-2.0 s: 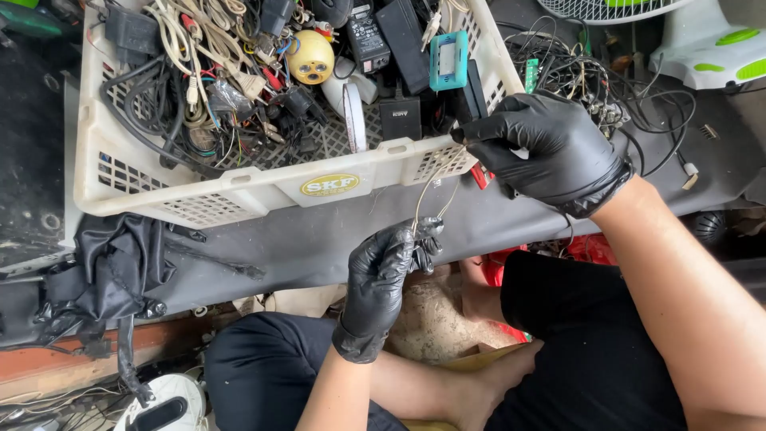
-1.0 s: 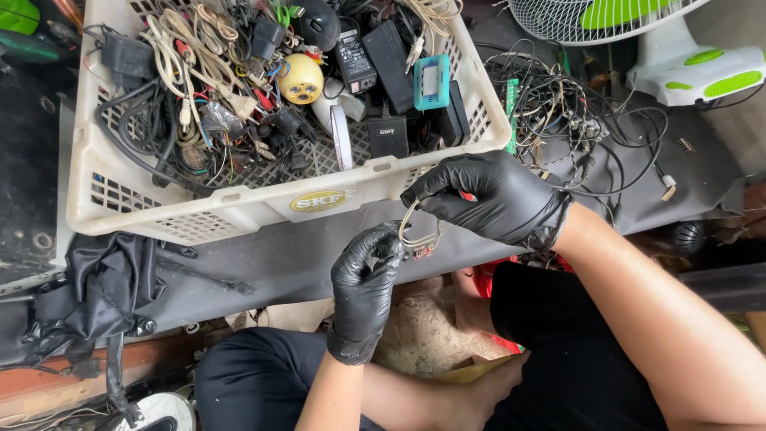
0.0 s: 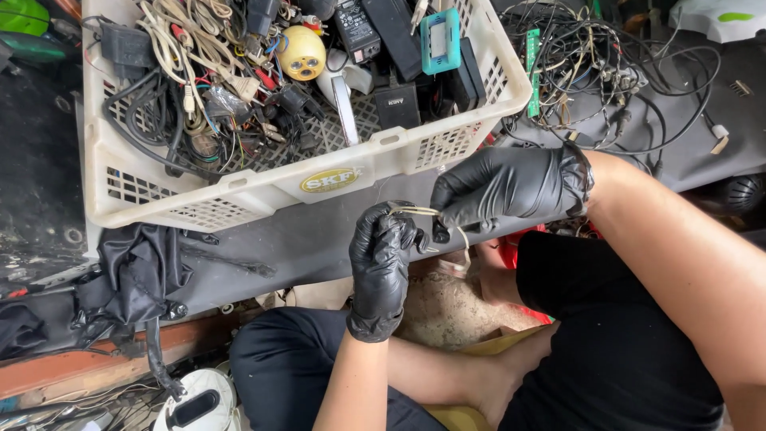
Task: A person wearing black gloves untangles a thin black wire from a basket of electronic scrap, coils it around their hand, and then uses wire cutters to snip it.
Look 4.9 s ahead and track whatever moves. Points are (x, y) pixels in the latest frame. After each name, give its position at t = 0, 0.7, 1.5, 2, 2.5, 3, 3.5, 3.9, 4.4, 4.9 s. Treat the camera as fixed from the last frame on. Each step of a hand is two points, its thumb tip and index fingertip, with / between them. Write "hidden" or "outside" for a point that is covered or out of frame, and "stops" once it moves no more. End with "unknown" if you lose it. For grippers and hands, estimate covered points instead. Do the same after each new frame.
thin white wire with small circuit board: (421, 215) (426, 211) (409, 213) (411, 208) (418, 212) (428, 199) (431, 199) (415, 192) (429, 205) (449, 216)
left hand: (397, 221)/(395, 217) (422, 228)/(423, 212) (405, 232)/(412, 244) (407, 225)/(422, 198) (416, 229)/(417, 220) (427, 223)/(421, 202) (403, 221)/(407, 213) (394, 213)/(391, 207) (402, 215)/(405, 214) (434, 235)/(428, 224)
right hand: (455, 230)/(464, 240) (432, 173)/(432, 168) (426, 204)/(400, 191) (418, 204)/(409, 203) (414, 209)/(415, 199) (418, 176)/(428, 170) (454, 167)/(447, 163) (456, 178)/(442, 159) (484, 174)/(463, 161) (492, 184)/(458, 176)

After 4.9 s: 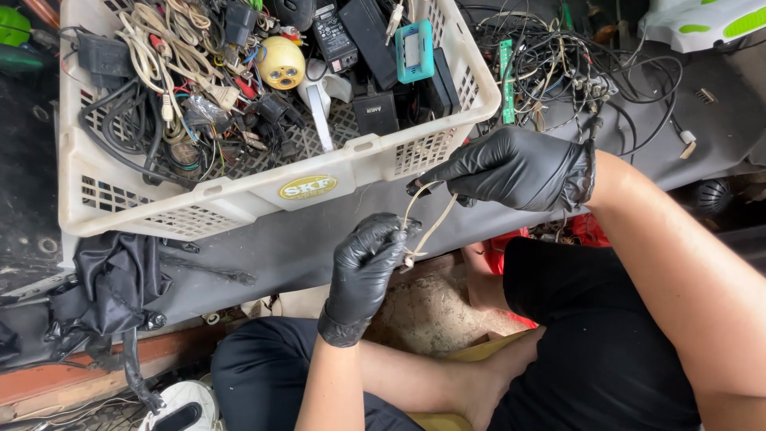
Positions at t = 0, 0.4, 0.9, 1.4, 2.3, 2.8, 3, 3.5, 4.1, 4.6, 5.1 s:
thin white wire with small circuit board: (426, 220) (427, 214) (420, 214) (415, 208) (402, 223) (389, 216) (388, 214) (392, 217) (400, 221) (414, 231) (404, 207)
left hand: (413, 239)/(406, 229) (393, 227)/(394, 219) (414, 225)/(413, 216) (399, 232)/(415, 222) (382, 227)/(393, 225) (356, 215)/(370, 222) (362, 208)/(367, 217) (366, 213)/(371, 217) (379, 219)/(379, 222) (405, 232)/(396, 232) (385, 217)/(393, 209)
right hand: (466, 188)/(433, 181) (463, 190)/(440, 177) (453, 176)/(437, 165) (442, 173)/(424, 161) (434, 214)/(429, 195) (448, 207)/(428, 196) (446, 189)/(434, 186) (446, 183)/(433, 187) (454, 184)/(434, 185) (448, 188)/(430, 188) (445, 159)/(440, 168)

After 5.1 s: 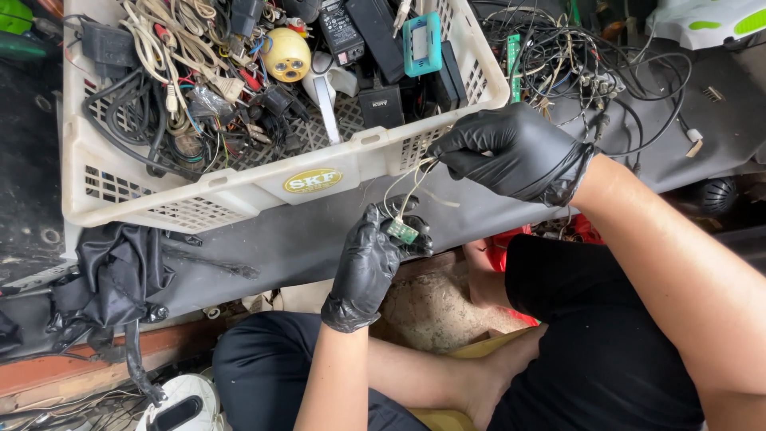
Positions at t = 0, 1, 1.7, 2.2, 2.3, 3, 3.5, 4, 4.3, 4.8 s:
thin white wire with small circuit board: (407, 201) (412, 222) (408, 219) (409, 211) (410, 209) (414, 217) (409, 222) (402, 250) (387, 225) (389, 208)
left hand: (387, 211)/(395, 203) (409, 239)/(392, 205) (408, 236)/(390, 202) (366, 229)/(362, 194) (368, 228)/(368, 194) (405, 225)/(400, 186) (404, 240)/(395, 216) (389, 270)/(380, 245) (382, 228)/(362, 228) (384, 217)/(367, 216)
right hand: (449, 152)/(444, 161) (444, 206)/(426, 194) (451, 221)/(424, 198) (471, 175)/(462, 168) (461, 167)/(450, 164) (440, 210)/(424, 200) (442, 219)/(434, 221) (437, 251)/(429, 252) (411, 228)/(408, 231) (416, 202)/(430, 206)

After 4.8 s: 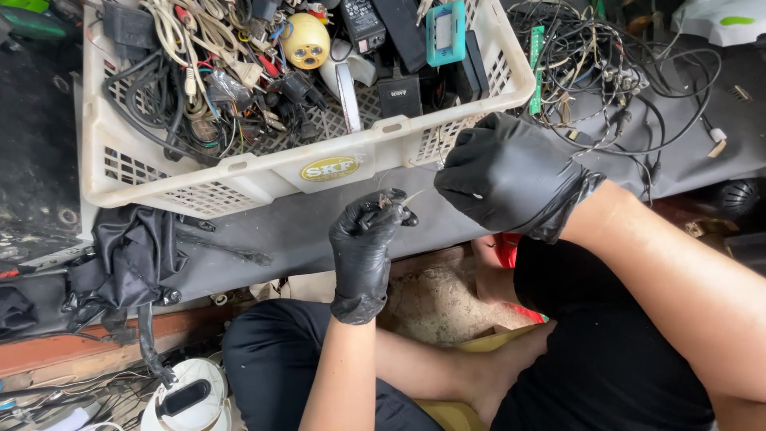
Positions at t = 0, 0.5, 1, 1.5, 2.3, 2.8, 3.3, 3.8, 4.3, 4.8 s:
thin white wire with small circuit board: (412, 196) (414, 193) (429, 185) (443, 188) (422, 197) (428, 201) (427, 194) (417, 211) (418, 210) (430, 211)
left hand: (405, 206)/(388, 205) (382, 205)/(372, 200) (404, 195)/(363, 163) (440, 215)/(438, 209) (433, 203)/(433, 194) (424, 209)/(426, 199) (430, 213)/(434, 206) (414, 230)/(436, 226) (420, 223)/(431, 223) (408, 214)/(402, 187)
right hand: (442, 191)/(455, 196) (471, 193)/(462, 185) (473, 160)/(486, 171) (465, 185)/(458, 171) (451, 189)/(451, 189) (447, 193)/(449, 193) (441, 190)/(446, 189) (447, 187)/(399, 153) (435, 182)/(436, 180) (429, 184)/(438, 193)

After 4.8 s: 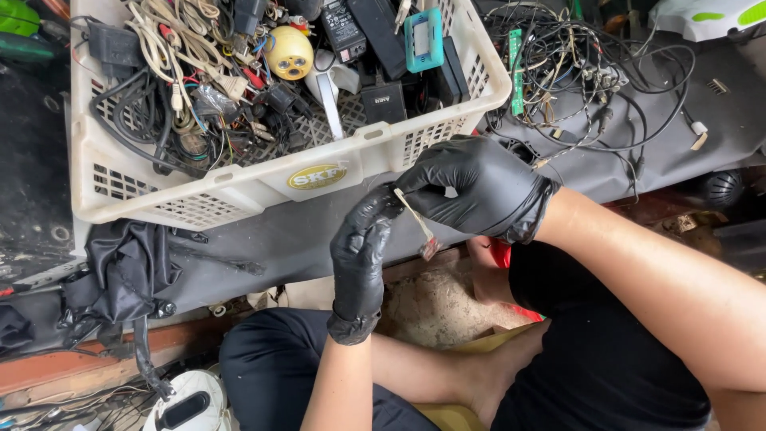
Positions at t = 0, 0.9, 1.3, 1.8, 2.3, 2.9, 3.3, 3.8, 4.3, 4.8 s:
thin white wire with small circuit board: (414, 217) (388, 257) (390, 254) (374, 250) (395, 250) (357, 224) (358, 207) (366, 240) (387, 226) (403, 222)
left hand: (394, 221)/(387, 194) (377, 218)/(362, 207) (363, 220)/(344, 218) (350, 214)/(337, 220) (343, 211)/(334, 212) (315, 213)/(309, 211) (363, 217)/(371, 204) (358, 226)/(362, 216) (403, 235)/(387, 226) (406, 224)/(403, 217)
right hand: (410, 190)/(419, 199) (401, 223)/(397, 222) (398, 251)/(384, 250) (382, 240)/(359, 233) (378, 252)/(358, 237) (384, 233)/(383, 253) (385, 222)/(390, 232) (379, 232)/(373, 239) (401, 218)/(401, 205) (393, 204)/(405, 212)

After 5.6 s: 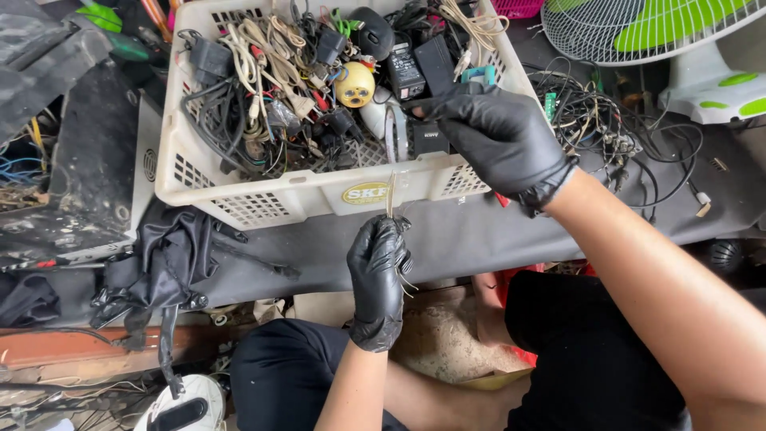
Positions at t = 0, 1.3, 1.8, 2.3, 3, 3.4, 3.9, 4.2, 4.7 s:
thin white wire with small circuit board: (391, 218) (373, 210) (401, 225) (407, 226) (412, 233) (429, 244) (450, 253) (442, 257) (445, 239)
thin white tape roll: (396, 132) (428, 168) (437, 209) (440, 206) (438, 201) (425, 195) (421, 205) (458, 242) (442, 279)
left hand: (394, 224)/(404, 231) (377, 230)/(387, 217) (403, 235)/(417, 235) (405, 237)/(418, 232) (406, 238)/(409, 241) (422, 241)/(423, 260) (448, 255)/(445, 268) (442, 253)/(444, 266) (445, 254)/(444, 253)
right hand: (440, 124)/(430, 127) (443, 201)/(435, 206) (430, 229)/(426, 226) (433, 213)/(436, 213) (438, 216)/(443, 221) (440, 218)/(448, 217) (464, 238)/(441, 220) (472, 230)/(442, 232) (450, 326)/(446, 265)

